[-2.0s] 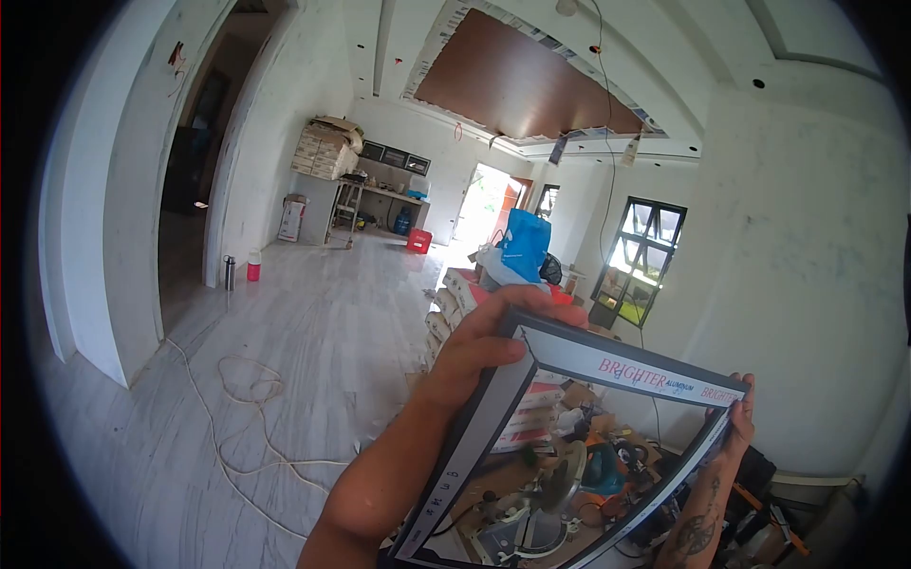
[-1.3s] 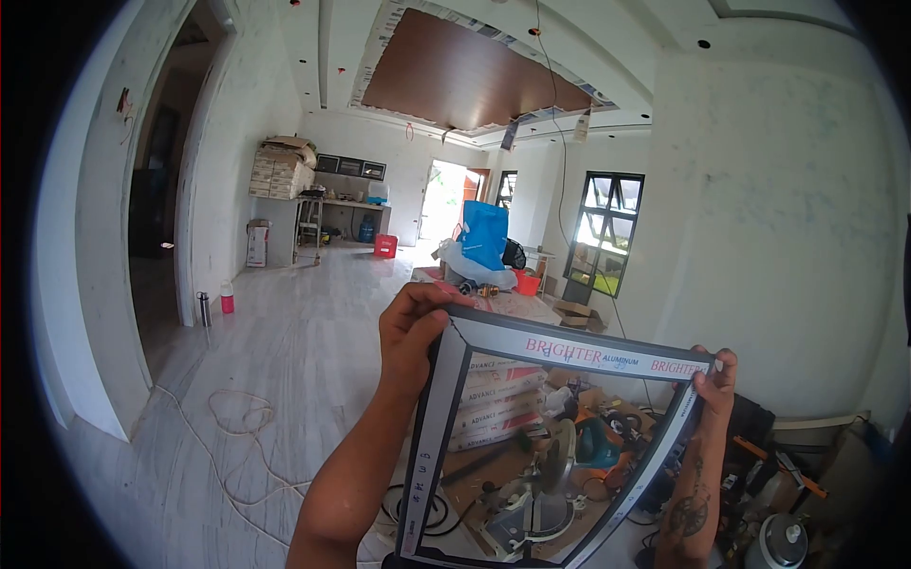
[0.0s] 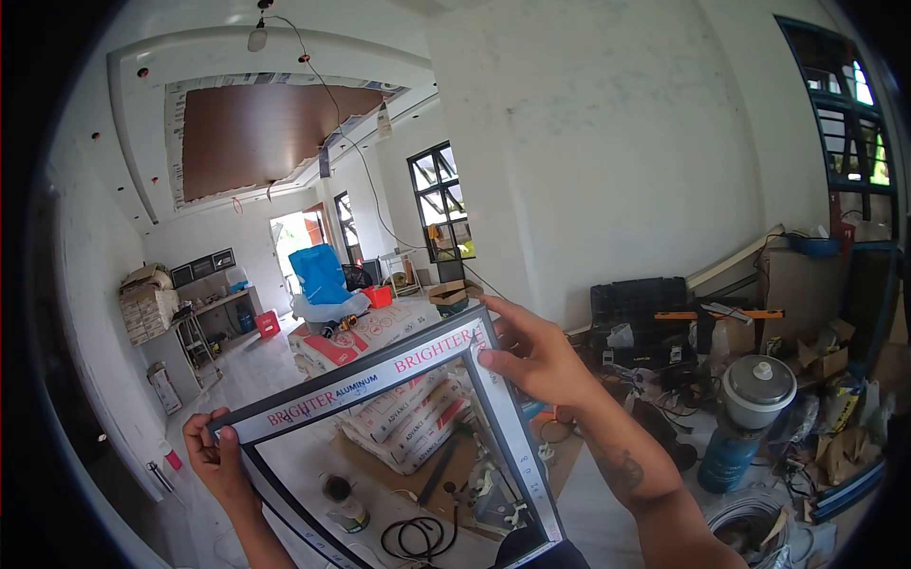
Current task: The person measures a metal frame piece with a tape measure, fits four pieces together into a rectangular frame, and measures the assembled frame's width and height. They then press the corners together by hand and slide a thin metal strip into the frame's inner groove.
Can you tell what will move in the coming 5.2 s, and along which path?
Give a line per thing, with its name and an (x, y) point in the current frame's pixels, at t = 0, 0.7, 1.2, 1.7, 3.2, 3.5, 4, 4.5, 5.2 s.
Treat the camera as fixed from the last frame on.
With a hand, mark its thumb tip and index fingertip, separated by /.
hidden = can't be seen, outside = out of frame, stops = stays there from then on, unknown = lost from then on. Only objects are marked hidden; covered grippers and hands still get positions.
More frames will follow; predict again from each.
rectangular aluminum window frame: (396, 467) (373, 487) (366, 519) (366, 518) (368, 520) (369, 511) (382, 495) (394, 474) (420, 465)
left hand: (227, 428)/(210, 416) (386, 392)/(348, 336) (390, 421)/(344, 356) (402, 443)/(345, 387) (430, 445)/(352, 424) (425, 443)/(356, 405) (276, 469)/(238, 420) (227, 492)/(186, 435) (230, 509)/(181, 450)
right hand: (484, 360)/(485, 301) (424, 373)/(421, 312) (426, 427)/(423, 347) (443, 451)/(433, 345) (441, 428)/(437, 340) (438, 425)/(431, 345) (450, 406)/(453, 324) (485, 457)/(478, 422) (535, 497)/(529, 508)

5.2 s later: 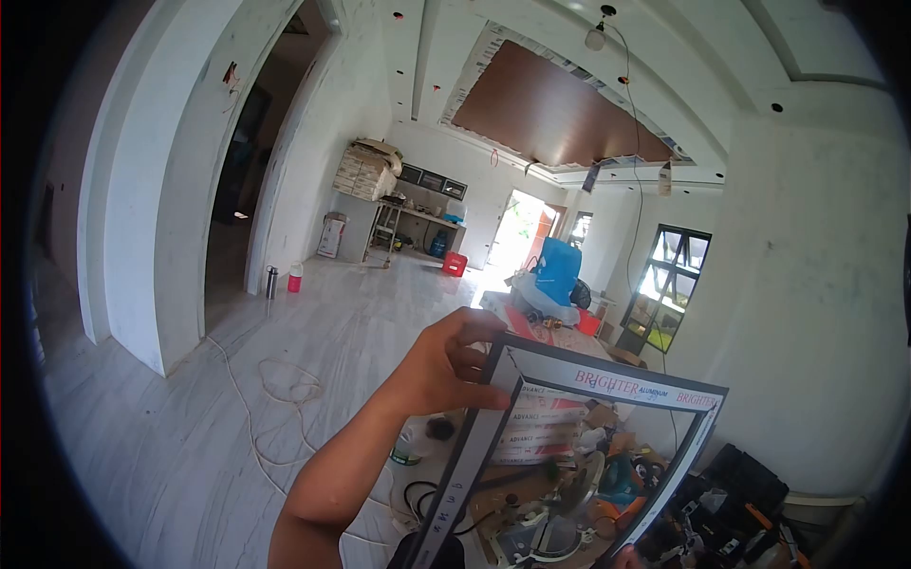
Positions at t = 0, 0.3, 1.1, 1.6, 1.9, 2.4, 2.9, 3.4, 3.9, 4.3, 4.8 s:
rectangular aluminum window frame: (569, 469) (563, 465) outside outside outside outside outside outside outside stops
left hand: (501, 403)/(500, 329) (468, 437)/(444, 397) outside (398, 536)/(391, 545) (401, 543)/(392, 551) (378, 539)/(365, 549) outside (460, 548)/(453, 534) (360, 467)/(358, 464) (370, 464)/(362, 462) (370, 461)/(363, 459)
right hand: (626, 549)/(610, 554) (693, 467)/(687, 474) (551, 529)/(556, 529) outside outside outside outside outside outside outside outside

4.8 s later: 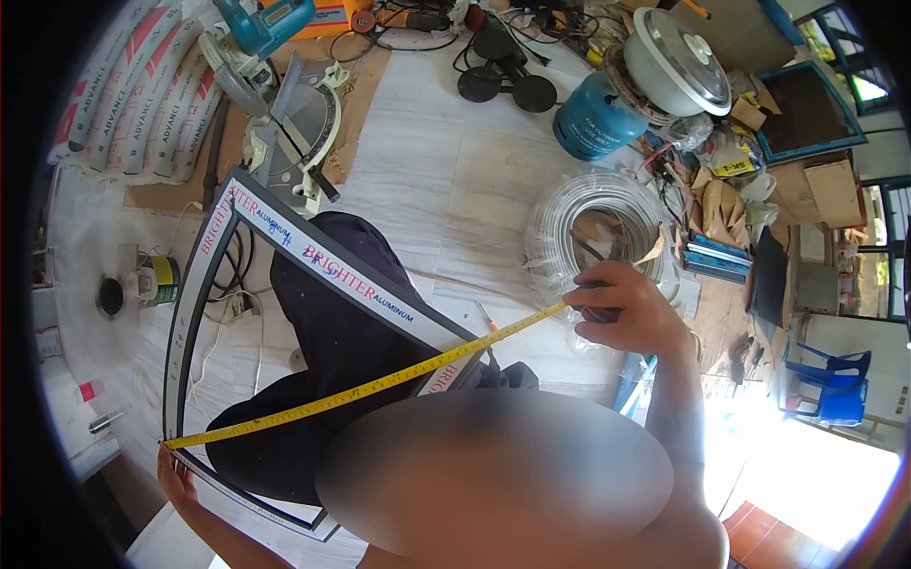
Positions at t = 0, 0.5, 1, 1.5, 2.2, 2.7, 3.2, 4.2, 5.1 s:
rectangular aluminum window frame: (306, 370) (307, 368) (304, 365) (300, 368) (296, 367) (302, 379) (304, 365) (297, 371) (278, 365)
tape measure with yellow blade: (596, 303) (596, 305) (596, 302) (588, 297) (566, 209) (218, 98) (192, 100) (203, 92) (517, 180)
left hand: (159, 446)/(162, 439) (160, 446)/(165, 438) (160, 447)/(164, 440) (160, 447)/(166, 443) (179, 497)/(187, 496) (319, 547)/(324, 539) (312, 537)/(319, 527) (304, 536)/(309, 526) (198, 492)/(216, 485)
right hand: (589, 328)/(575, 300) (588, 326)/(573, 301) (589, 324)/(574, 299) (585, 321)/(572, 296) (563, 232)/(536, 208) (239, 103)/(206, 122) (212, 104)/(183, 129) (222, 97)/(192, 116) (529, 171)/(494, 170)

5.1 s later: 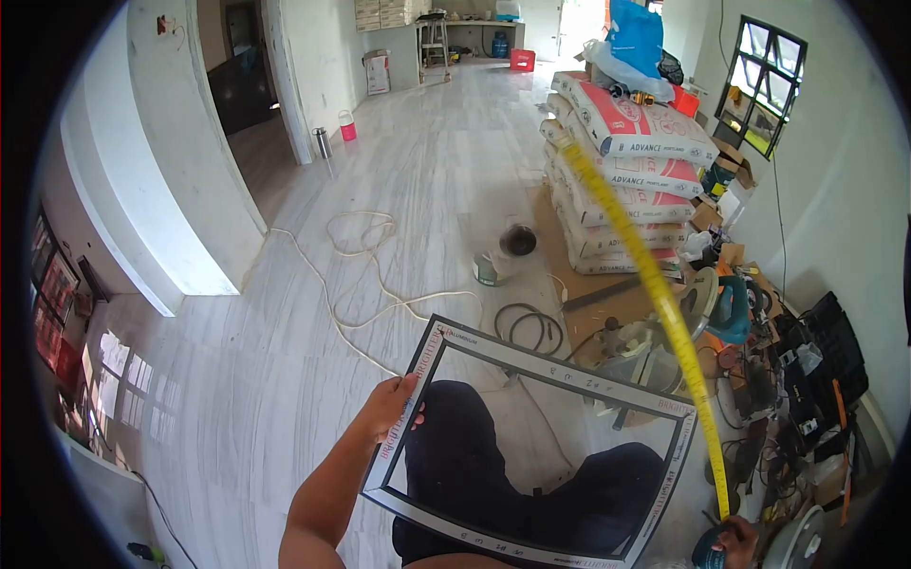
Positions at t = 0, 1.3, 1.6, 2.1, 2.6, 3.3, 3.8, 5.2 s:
rectangular aluminum window frame: (530, 444) hidden (525, 295) (521, 293) (527, 295) (540, 288) (549, 283) (561, 299)
tape measure with yellow blade: (727, 535) hidden (639, 537) (655, 546) (679, 521) (680, 522) (727, 493) (812, 451)

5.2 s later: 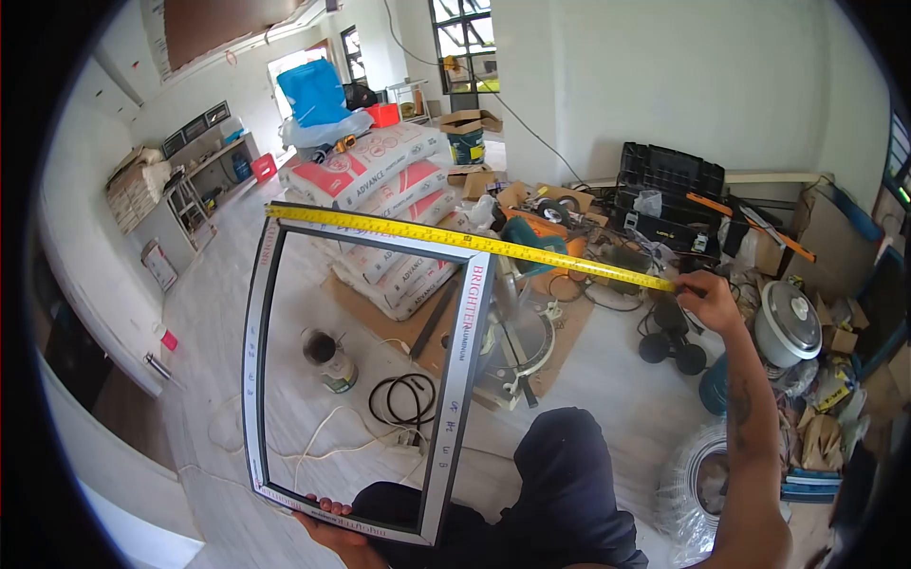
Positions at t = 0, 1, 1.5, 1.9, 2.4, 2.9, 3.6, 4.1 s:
rectangular aluminum window frame: (370, 373) (369, 373) (365, 378) (367, 384) (379, 431) (372, 396) (379, 435) (356, 469)
tape measure with yellow blade: (689, 290) (694, 286) (692, 315) (657, 419) hidden hidden hidden hidden
left hand: (290, 513)/(307, 498) (291, 515)/(308, 499) (290, 516)/(309, 501) (289, 512)/(310, 499) (240, 499)/(275, 495) (209, 454)/(245, 452) (185, 417)/(198, 402) (255, 431)/(184, 394)
right hand: (685, 301)/(680, 284) (689, 298)/(684, 282) (685, 322)/(683, 298) (645, 421)/(645, 408) (603, 464)/(603, 461) (606, 394)/(606, 389) (605, 315)/(600, 291) (508, 365)/(517, 290)

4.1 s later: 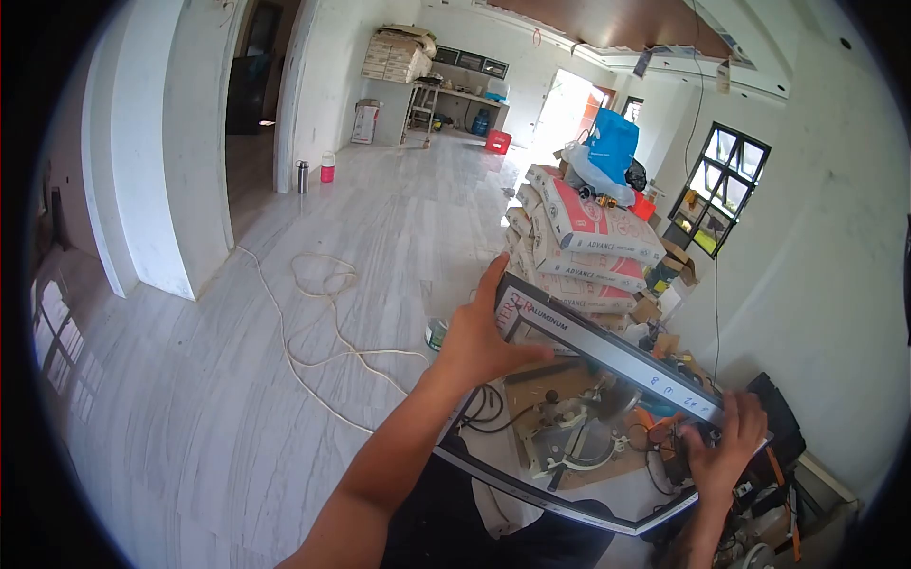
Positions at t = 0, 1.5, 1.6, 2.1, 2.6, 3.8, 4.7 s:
rectangular aluminum window frame: (584, 415) (550, 425) (558, 432) (561, 458) (620, 406) (589, 353) (547, 425)
left hand: (540, 339)/(503, 264) (394, 383)/(422, 352) (385, 366)/(434, 344) (389, 366)/(447, 377) (459, 181)/(528, 223) (405, 200)/(444, 216) (477, 376)/(475, 379)
right hand: (689, 426)/(733, 393) (674, 421)/(699, 396) (679, 429)/(704, 406) (665, 462)/(686, 447) (679, 487)/(711, 466) (680, 448)/(694, 424) (598, 461)/(603, 458)

